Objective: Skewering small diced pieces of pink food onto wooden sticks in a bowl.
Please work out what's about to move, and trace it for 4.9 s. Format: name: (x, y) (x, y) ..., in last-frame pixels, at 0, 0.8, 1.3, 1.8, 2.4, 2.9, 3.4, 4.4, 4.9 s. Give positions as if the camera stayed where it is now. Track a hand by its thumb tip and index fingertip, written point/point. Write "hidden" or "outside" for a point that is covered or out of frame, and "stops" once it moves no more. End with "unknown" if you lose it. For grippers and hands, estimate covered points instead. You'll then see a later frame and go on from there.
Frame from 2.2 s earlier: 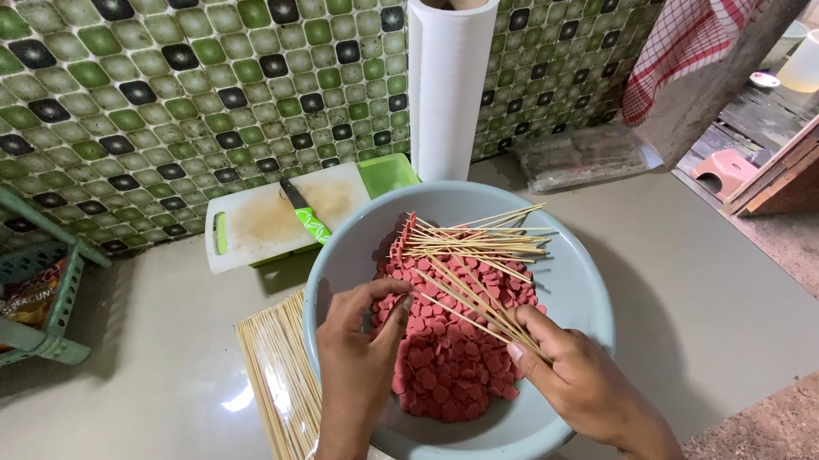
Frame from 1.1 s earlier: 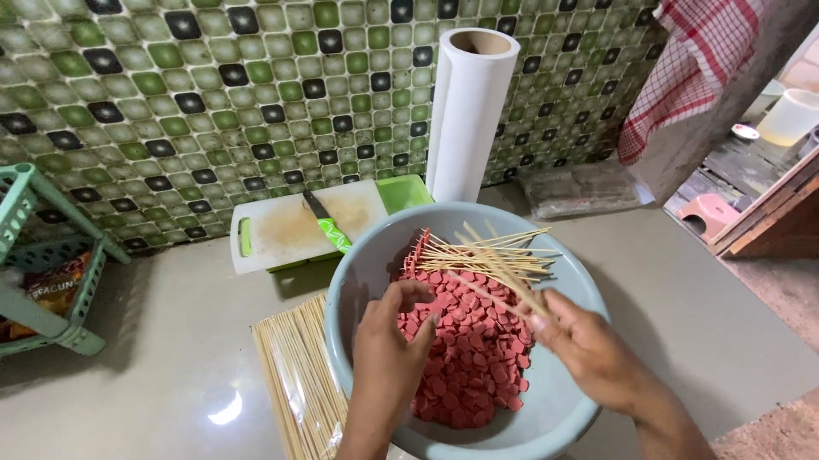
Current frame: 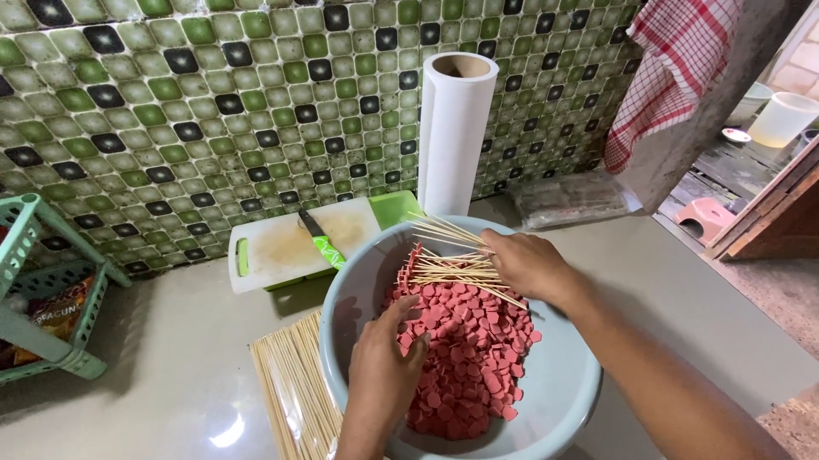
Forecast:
bundle of wooden skewers: (458, 235) (480, 310) (479, 318) (475, 323) stops
pink food slice: hidden hidden hidden hidden (429, 318) (412, 299) stops
left hand: (427, 338)/(417, 298) (434, 365)/(437, 357) (447, 375)/(433, 363) (438, 372)/(436, 369) (439, 328)/(434, 330) (413, 307)/(415, 306) (405, 306)/(408, 301) (410, 309)/(410, 302) (409, 315)/(408, 296)
right hand: (500, 257)/(498, 258) (501, 341)/(489, 353) (502, 356)/(515, 392) (500, 360)/(519, 382) (507, 356)/(480, 348) (502, 359)/(496, 342) (500, 360)/(495, 351) (501, 360)/(498, 358) (502, 358)/(514, 375)

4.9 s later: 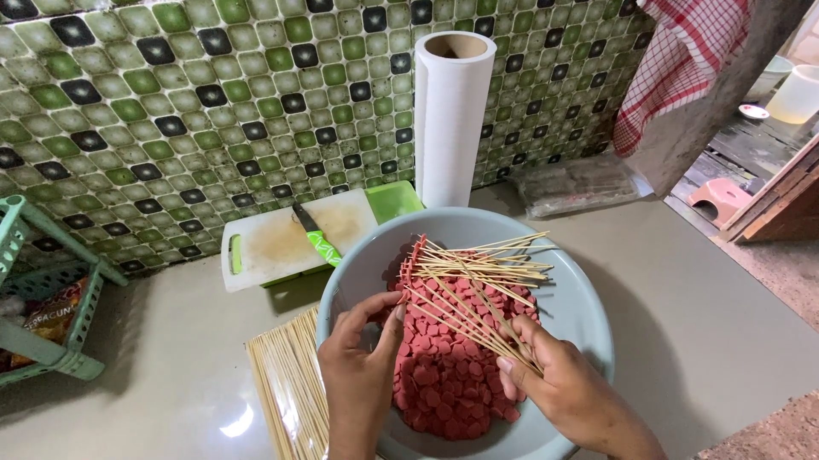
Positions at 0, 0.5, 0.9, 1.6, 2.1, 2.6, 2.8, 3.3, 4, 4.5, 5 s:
bundle of wooden skewers: (479, 323) (478, 322) (478, 322) (479, 322) (480, 321) (489, 301) (493, 294) (468, 227) (462, 220) (459, 220) (475, 207)
pink food slice: (403, 296) (407, 297) (407, 298) (413, 302) (413, 300) (417, 295) (418, 287) hidden hidden hidden hidden
left hand: (402, 315)/(401, 295) (408, 317)/(404, 295) (409, 320)/(404, 299) (414, 322)/(411, 300) (414, 321)/(409, 299) (412, 324)/(409, 304) (413, 323)/(405, 297) (432, 336)/(426, 316) (434, 343)/(430, 327) (434, 343)/(429, 329) (447, 384)/(445, 350)
right hand: (501, 357)/(514, 375) (501, 356)/(513, 373) (501, 356)/(515, 370) (502, 355)/(514, 374) (501, 354)/(514, 375) (505, 338)/(511, 359) (507, 334)/(512, 354) (501, 262)/(506, 270) (505, 249)/(498, 250) (512, 249)/(491, 241) (505, 242)/(499, 240)

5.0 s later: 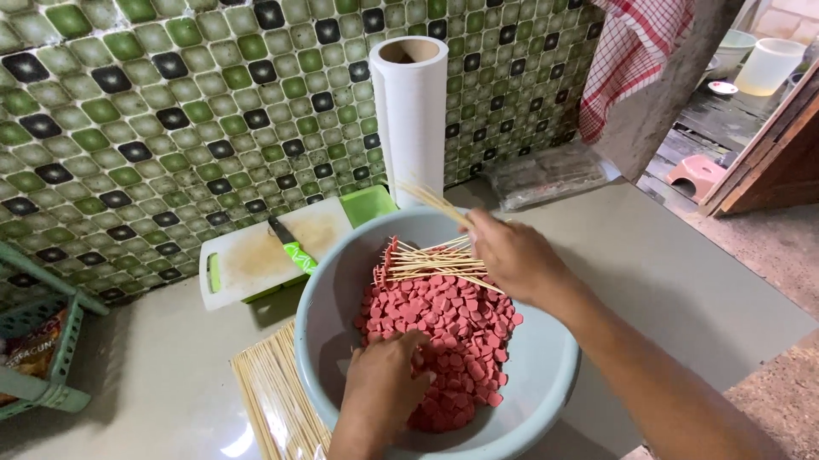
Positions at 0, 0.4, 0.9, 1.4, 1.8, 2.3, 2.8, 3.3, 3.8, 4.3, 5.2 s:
bundle of wooden skewers: (442, 206) (453, 295) (453, 300) (453, 297) (461, 293) (463, 298) (456, 305) stops
pink food slice: hidden hidden hidden hidden hidden (396, 314) (378, 301) (366, 299) (367, 296) (371, 296) (376, 297)
left hand: (429, 379)/(426, 347) (409, 383)/(432, 381) (422, 419)/(428, 402) (407, 407)/(428, 405) (440, 380)/(433, 374) (398, 319)/(401, 316) (381, 309)/(383, 305) (371, 306)/(372, 299) (369, 307)/(369, 295) (371, 308)/(370, 293) (380, 318)/(372, 294)
right hand: (473, 237)/(468, 235) (477, 330)/(456, 326) (477, 328)/(477, 298) (476, 328)/(476, 296) (482, 324)/(479, 293) (482, 331)/(473, 302) (475, 335)/(457, 325) (474, 339)/(466, 347) (473, 336)/(478, 357) stops

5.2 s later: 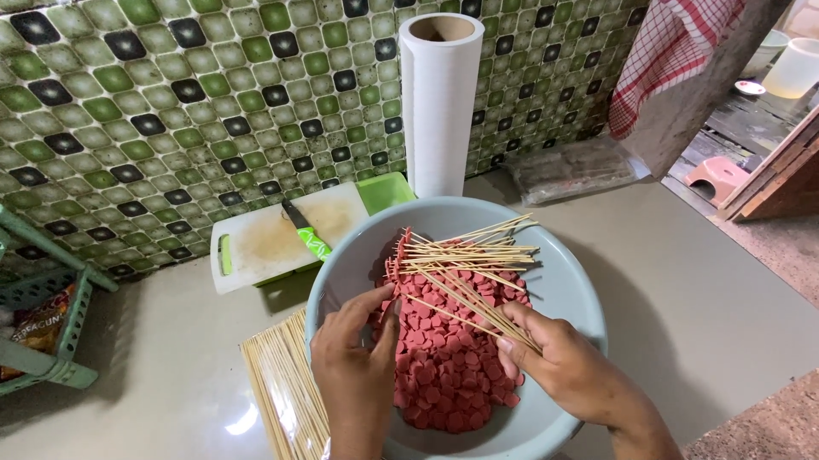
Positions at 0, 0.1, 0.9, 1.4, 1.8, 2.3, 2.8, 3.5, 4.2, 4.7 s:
bundle of wooden skewers: (479, 305) (479, 305) (479, 307) (478, 307) (477, 307) (489, 297) (475, 220) (446, 216) (445, 210) (458, 300)
pink food slice: (397, 291) (397, 291) (397, 294) (399, 295) (406, 298) (420, 291) hidden hidden hidden hidden
left hand: (400, 313)/(393, 288) (401, 312)/(392, 289) (400, 312)/(393, 298) (403, 313)/(396, 298) (406, 316)/(405, 301) (405, 318)/(396, 292) (422, 337)/(431, 319) (418, 332)/(424, 321) (417, 352)/(435, 346) (403, 365)/(428, 358)
right hand: (498, 336)/(506, 359) (500, 337)/(497, 352) (500, 340)/(487, 345) (500, 340)/(490, 350) (498, 340)/(485, 343) (506, 329)/(480, 322) (498, 245)/(517, 264) (494, 236)/(488, 236) (479, 238)/(483, 244) (483, 335)/(465, 340)

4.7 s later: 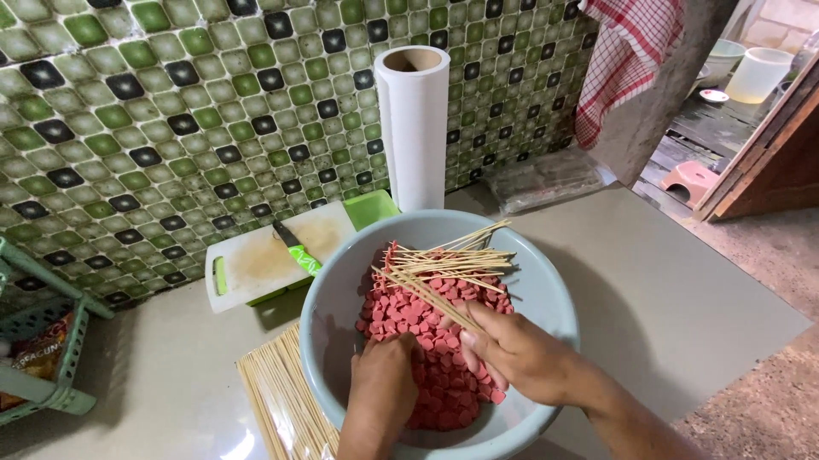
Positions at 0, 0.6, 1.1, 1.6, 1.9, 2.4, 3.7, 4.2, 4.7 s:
bundle of wooden skewers: (438, 302) (441, 309) (447, 305) (450, 304) (452, 305) (455, 310) (446, 316) stops
pink food slice: hidden hidden hidden hidden hidden (402, 311) (377, 301) stops
left hand: (392, 370)/(417, 363) (396, 387)/(415, 364) (391, 381)/(415, 378) (397, 379)/(419, 380) (401, 373)/(418, 369) (402, 321)/(401, 299) (383, 314)/(374, 297) stops
right hand: (461, 332)/(446, 338) (473, 339)/(482, 357) (475, 336)/(454, 339) (474, 334)/(450, 336) (475, 333)/(450, 332) (473, 338)/(465, 333) (473, 350)/(471, 350) stops

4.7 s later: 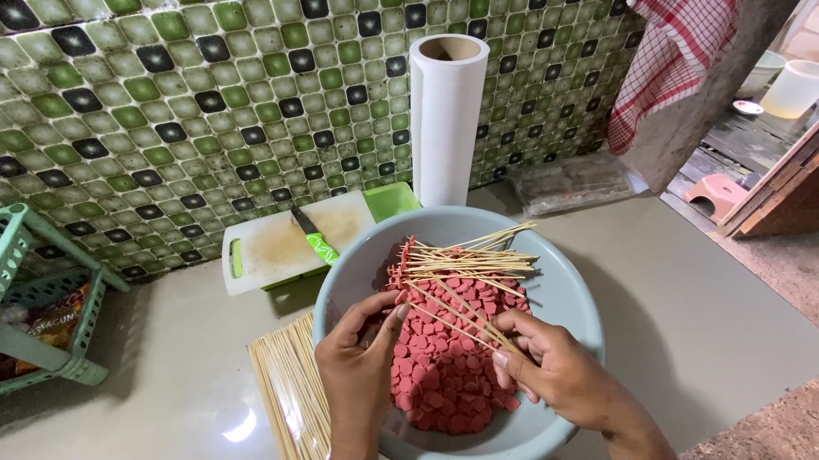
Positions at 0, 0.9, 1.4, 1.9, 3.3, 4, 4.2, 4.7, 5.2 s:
bundle of wooden skewers: (470, 317) (471, 316) (472, 315) (473, 316) (480, 264) (438, 219) (441, 219) (442, 215) (448, 208)
left hand: (406, 313)/(397, 296) (403, 312)/(405, 297) (404, 315)/(404, 299) (409, 316)/(408, 301) (432, 326)/(430, 323) (425, 327)/(425, 326) (423, 331)/(424, 329) stops
right hand: (496, 354)/(493, 358) (495, 354)/(492, 356) (496, 353)/(491, 356) (495, 353)/(491, 353) (505, 301)/(490, 304) (480, 234)/(468, 239) (490, 241)/(473, 236) (488, 233)/(473, 230) (489, 229)/(480, 227)

